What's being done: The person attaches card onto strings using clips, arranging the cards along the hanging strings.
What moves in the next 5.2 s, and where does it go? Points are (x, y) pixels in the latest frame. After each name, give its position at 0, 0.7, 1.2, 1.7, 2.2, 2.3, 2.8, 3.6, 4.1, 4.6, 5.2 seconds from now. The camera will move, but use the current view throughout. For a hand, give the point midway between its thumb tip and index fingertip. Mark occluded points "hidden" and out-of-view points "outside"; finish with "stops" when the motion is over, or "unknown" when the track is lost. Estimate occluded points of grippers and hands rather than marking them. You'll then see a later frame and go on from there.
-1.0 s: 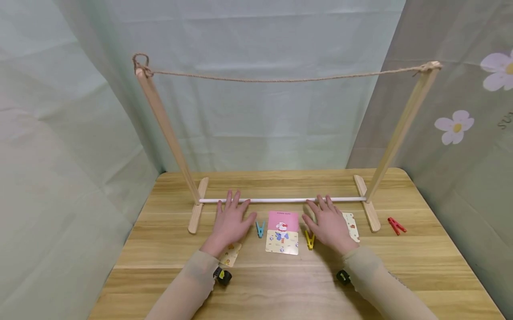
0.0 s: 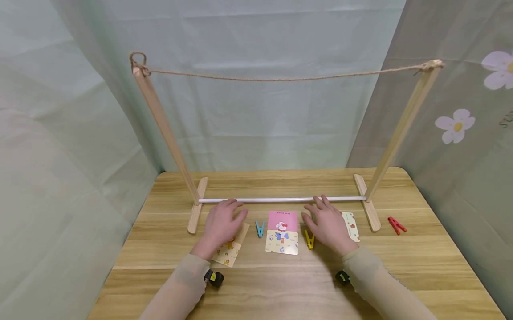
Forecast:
left hand: (235, 207) (225, 211) (218, 213) (218, 219) (219, 222) (219, 223) (219, 226) (220, 227) stops
right hand: (296, 211) (294, 214) (289, 215) (280, 219) (270, 225) (269, 224) (264, 224) (257, 223) (253, 222) (250, 224) (248, 229)

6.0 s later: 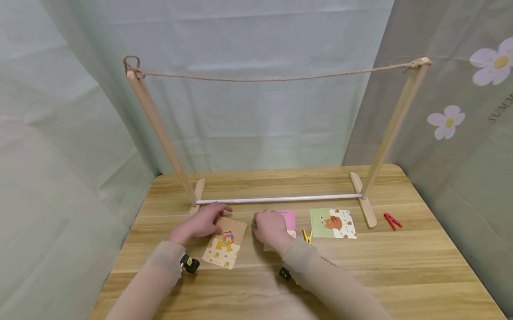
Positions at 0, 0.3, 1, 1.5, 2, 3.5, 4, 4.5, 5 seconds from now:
tan lion card: (225, 243) (229, 240) (237, 233) (237, 228) (239, 224) (239, 214) (238, 208) (236, 197) (231, 187)
blue clothespin: (254, 225) (254, 225) (256, 222) (258, 219) (262, 215) (275, 203) (274, 199) (272, 193) (270, 184)
left hand: (219, 221) (219, 218) (218, 218) (215, 213) (217, 215) (215, 206) (214, 199) (210, 189) (205, 180)
right hand: (249, 229) (248, 228) (251, 226) (250, 220) (252, 213) (265, 205) (266, 201) (261, 194) (261, 185)

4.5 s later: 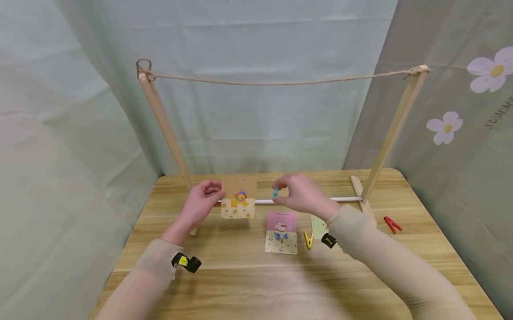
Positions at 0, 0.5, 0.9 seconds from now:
tan lion card: (239, 197) (234, 187) (232, 181)
blue clothespin: (275, 193) (274, 184) (273, 179)
left hand: (214, 189) (210, 180) (207, 173)
right hand: (264, 195) (264, 186) (264, 179)

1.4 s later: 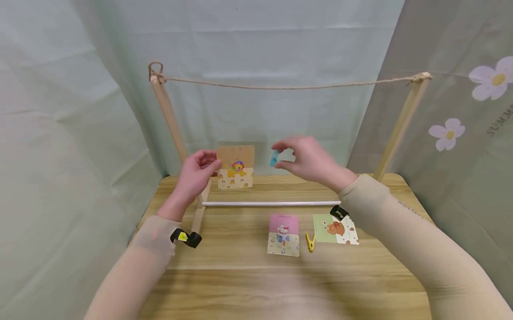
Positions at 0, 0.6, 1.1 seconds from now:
tan lion card: (236, 167) (230, 151) (230, 139)
blue clothespin: (274, 158) (266, 136) (258, 116)
left hand: (210, 158) (204, 141) (205, 128)
right hand: (265, 159) (258, 135) (249, 117)

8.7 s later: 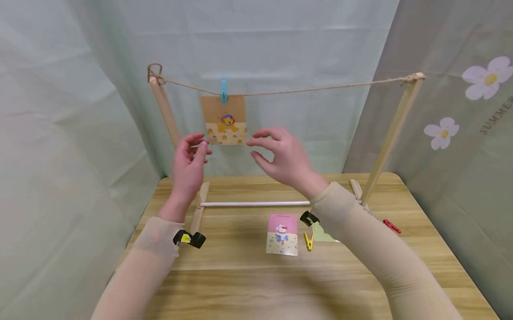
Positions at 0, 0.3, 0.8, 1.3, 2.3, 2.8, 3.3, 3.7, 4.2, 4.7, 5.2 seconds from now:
left hand: (195, 138) (202, 145) (210, 152) (217, 167) (233, 200) (238, 206) (246, 210) (252, 211) (258, 213) (266, 220) (272, 221)
right hand: (241, 149) (245, 157) (249, 165) (263, 181) (279, 213) (283, 217) (287, 223) (291, 227) (299, 229) (304, 232) (304, 234)

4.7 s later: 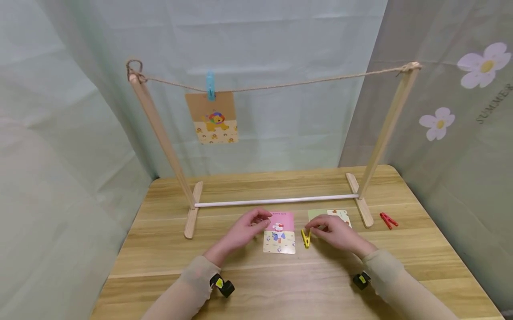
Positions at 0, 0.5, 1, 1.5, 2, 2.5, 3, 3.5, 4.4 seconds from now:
left hand: (262, 220) (267, 221) (268, 219) (271, 218) (273, 220) (273, 221) (271, 222) (270, 221) (268, 216)

